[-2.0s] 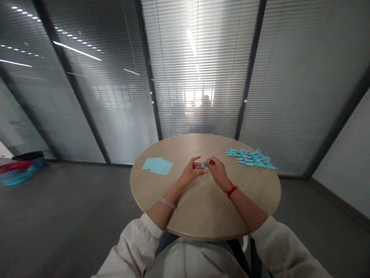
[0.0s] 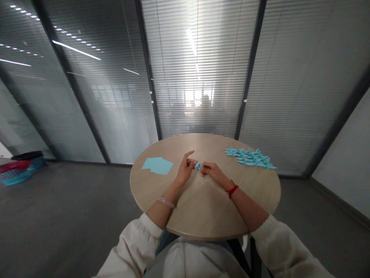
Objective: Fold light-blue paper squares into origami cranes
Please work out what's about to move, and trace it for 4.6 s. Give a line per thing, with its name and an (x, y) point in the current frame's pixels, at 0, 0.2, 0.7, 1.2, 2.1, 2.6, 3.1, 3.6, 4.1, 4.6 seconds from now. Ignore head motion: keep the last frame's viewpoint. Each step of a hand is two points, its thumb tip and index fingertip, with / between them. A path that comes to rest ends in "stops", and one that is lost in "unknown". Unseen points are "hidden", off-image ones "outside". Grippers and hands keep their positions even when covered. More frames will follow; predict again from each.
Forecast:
left hand: (197, 162)/(194, 153) (197, 162)/(194, 153) (197, 162)/(196, 155) (200, 166)/(199, 166) (198, 171)/(197, 170) (195, 167)/(195, 168) (196, 166)/(198, 159) (200, 168)/(199, 167) stops
right hand: (200, 168)/(200, 173) (200, 168)/(201, 173) (201, 168)/(201, 173) (206, 166)/(205, 170) (209, 165)/(208, 168) (211, 162)/(211, 168) (210, 161)/(212, 166) (205, 164)/(203, 168) (203, 167)/(201, 165) (203, 168)/(201, 167)

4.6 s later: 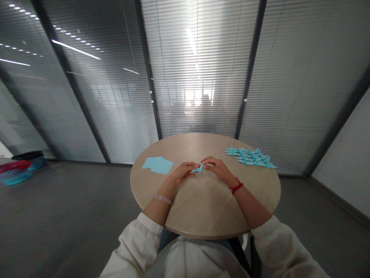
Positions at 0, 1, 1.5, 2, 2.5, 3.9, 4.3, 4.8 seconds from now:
right hand: (203, 167)/(201, 166) (203, 166)/(201, 166) (202, 165)/(200, 164) (203, 165)/(202, 166) (202, 165)/(201, 166) (200, 167)/(203, 172) (204, 164)/(204, 168) (205, 160)/(206, 157)

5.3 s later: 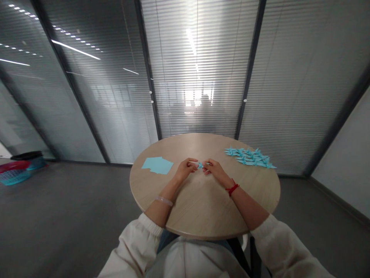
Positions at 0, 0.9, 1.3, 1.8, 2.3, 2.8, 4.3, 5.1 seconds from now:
light-blue origami crane: (200, 165) (200, 160) (201, 158) (200, 159) (202, 162) (231, 152) hidden hidden
left hand: (200, 167)/(198, 163) (194, 162)/(194, 156) (193, 160)/(192, 155) (192, 161)/(191, 158) (195, 163)/(194, 160) (198, 172)/(200, 170) (200, 175)/(197, 167) unknown
right hand: (203, 163)/(203, 166) (208, 161)/(207, 164) (209, 159)/(209, 161) (211, 157)/(211, 157) (208, 162)/(208, 166) (235, 153)/(235, 153) (206, 178)/(208, 169) (205, 180)/(207, 170)

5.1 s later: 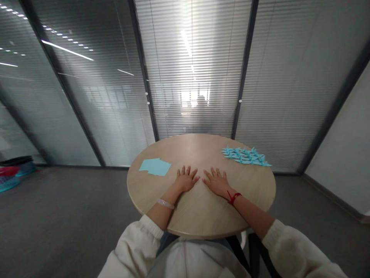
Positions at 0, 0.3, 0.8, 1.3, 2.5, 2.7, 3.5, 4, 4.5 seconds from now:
light-blue paper square: (160, 168) (160, 168) (160, 168) (160, 168) (154, 172) (154, 173) hidden hidden (152, 174)

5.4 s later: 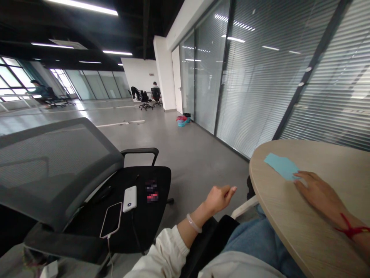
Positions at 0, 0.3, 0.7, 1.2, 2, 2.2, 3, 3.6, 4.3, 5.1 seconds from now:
light-blue paper square: (287, 169) (294, 160) stops
left hand: (235, 190)/(228, 199) (252, 192)/(246, 199) (295, 191)/(291, 190) outside outside outside outside unknown
right hand: (296, 179)/(294, 175) (321, 187)/(313, 185) outside/(367, 209) outside outside outside unknown

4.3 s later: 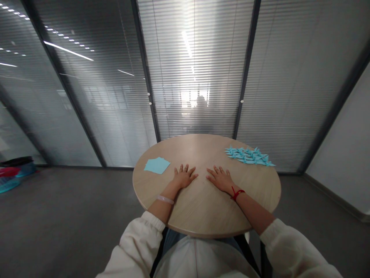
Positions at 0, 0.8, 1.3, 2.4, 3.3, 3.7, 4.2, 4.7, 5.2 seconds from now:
light-blue paper square: (159, 165) (159, 165) (159, 165) (159, 165) (159, 165) (159, 165) (159, 164) (161, 162) (174, 158)

